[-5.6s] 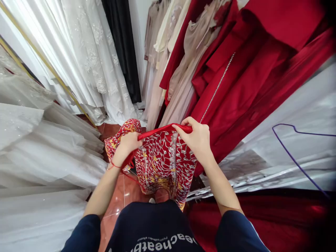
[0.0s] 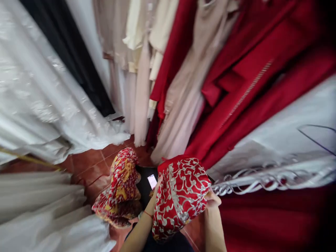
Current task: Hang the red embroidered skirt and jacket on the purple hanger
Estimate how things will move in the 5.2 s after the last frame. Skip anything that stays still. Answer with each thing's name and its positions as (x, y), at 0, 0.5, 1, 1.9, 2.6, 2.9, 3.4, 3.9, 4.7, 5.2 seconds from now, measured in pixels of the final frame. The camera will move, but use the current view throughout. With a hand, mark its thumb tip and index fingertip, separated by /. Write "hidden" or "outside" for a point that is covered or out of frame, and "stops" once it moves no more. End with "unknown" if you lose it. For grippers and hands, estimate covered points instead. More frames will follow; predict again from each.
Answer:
red embroidered skirt: (180, 193) (229, 185) (312, 216) hidden outside outside (326, 225) (305, 217) (294, 219) (327, 221)
left hand: (165, 172)/(170, 174) (229, 190)/(229, 183) (313, 230)/(322, 224) (313, 212)/(291, 191) outside (270, 196)/(273, 196) (313, 177)/(310, 182) (304, 157)/(297, 158) (263, 146)/(250, 146) (274, 144)/(263, 144)
right hand: (204, 188)/(204, 186) (259, 201)/(259, 198) outside unknown

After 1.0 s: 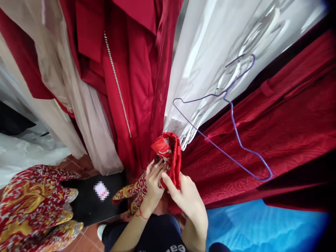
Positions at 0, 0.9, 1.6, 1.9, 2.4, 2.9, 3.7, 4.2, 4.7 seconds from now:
red embroidered skirt: (160, 165) hidden (185, 194) (182, 183) (182, 166) (176, 166) (185, 169) (183, 163) (182, 157)
left hand: (165, 174)/(170, 167) (162, 161)/(158, 151) (190, 174)/(195, 172) (163, 160)/(167, 159) (174, 136)/(174, 140) (168, 123)/(168, 125) (164, 122)/(159, 124) (166, 119)/(163, 121) (178, 108)/(174, 110)

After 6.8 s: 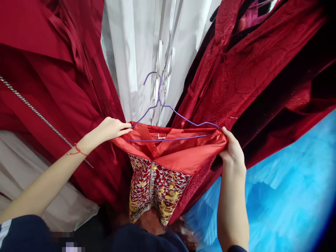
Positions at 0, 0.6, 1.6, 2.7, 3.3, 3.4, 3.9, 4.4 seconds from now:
red embroidered skirt: (160, 168) (154, 164) (149, 165) (152, 167) (144, 165) (143, 163) (144, 160) (146, 159)
left hand: (130, 129)/(128, 128) (122, 130)/(121, 129) (115, 130)/(115, 129) (121, 131)/(117, 131) (113, 120)/(111, 120) (113, 118)/(110, 119) (116, 122)/(115, 121) (124, 128)/(123, 116)
right hand: (221, 125)/(219, 128) (207, 123)/(207, 128) (202, 128)/(203, 129) (205, 124)/(202, 128) (181, 132)/(176, 127) (181, 136)/(174, 132) (171, 142)/(166, 129) (153, 129)/(163, 125)

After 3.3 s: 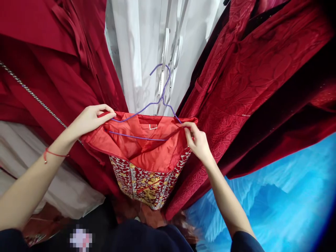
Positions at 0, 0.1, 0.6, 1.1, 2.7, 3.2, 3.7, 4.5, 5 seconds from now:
red embroidered skirt: (147, 161) (146, 160) (148, 157) (149, 155) (142, 153) (147, 152) (150, 150) (159, 149) (158, 147)
left hand: (117, 115)/(115, 116) (117, 113)/(114, 115) (120, 117)/(119, 116) (128, 123)/(127, 111) (134, 122)/(139, 123) unknown
right hand: (186, 129)/(181, 124) (186, 133)/(178, 130) (175, 139)/(171, 126) (157, 125)/(167, 122) (133, 125)/(142, 125) (133, 124)/(144, 126) (136, 122)/(140, 121) (135, 151)/(135, 153) (133, 153)/(133, 158)

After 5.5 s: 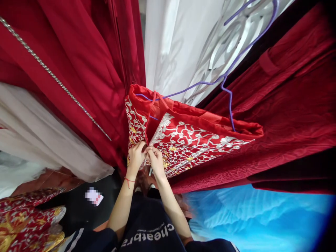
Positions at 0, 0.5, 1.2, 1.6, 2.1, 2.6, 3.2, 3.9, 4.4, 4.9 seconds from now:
red embroidered skirt: (181, 140) (180, 139) (182, 141) (182, 141) (178, 145) (183, 144) (188, 146) (183, 143) (191, 144) (186, 147)
left hand: (145, 147)/(146, 149) (147, 148)/(149, 151) (150, 147)/(152, 149) (150, 148)/(152, 150) (147, 148)/(145, 149) (135, 90)/(137, 93) (142, 80)/(140, 90) (137, 99)/(133, 96) (142, 93)/(142, 101) unknown
right hand: (148, 148)/(147, 155) (149, 146)/(146, 152) (158, 123)/(150, 127) (162, 117)/(153, 123) (172, 126)/(168, 131) (251, 132)/(245, 132) (260, 115)/(250, 122) (256, 136)/(245, 132) (262, 132)/(257, 130) (253, 124)/(271, 115)

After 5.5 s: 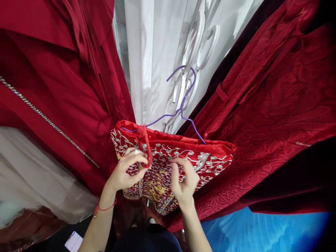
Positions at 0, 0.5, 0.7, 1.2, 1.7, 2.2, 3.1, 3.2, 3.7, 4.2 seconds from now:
red embroidered skirt: (165, 167) (166, 167) (167, 168) (169, 169) (169, 167) (152, 173) (163, 171) (161, 174) (157, 172) (153, 171)
left hand: (145, 168)/(148, 168) (135, 185)/(139, 189) (132, 161)/(134, 159) (136, 150)/(138, 149) (137, 148)/(136, 148) (136, 151)/(136, 148) (137, 146)/(132, 150) (139, 149)/(134, 152) (138, 158)/(134, 158) (138, 155)/(136, 147)
right hand: (175, 164)/(171, 162) (142, 153)/(143, 150) (139, 150)/(139, 152) (138, 155)/(134, 155) (136, 164)/(137, 166) (131, 138)/(123, 127) (139, 147)/(141, 162) (138, 148)/(145, 165) (139, 162)/(142, 168) (143, 172)/(144, 174)

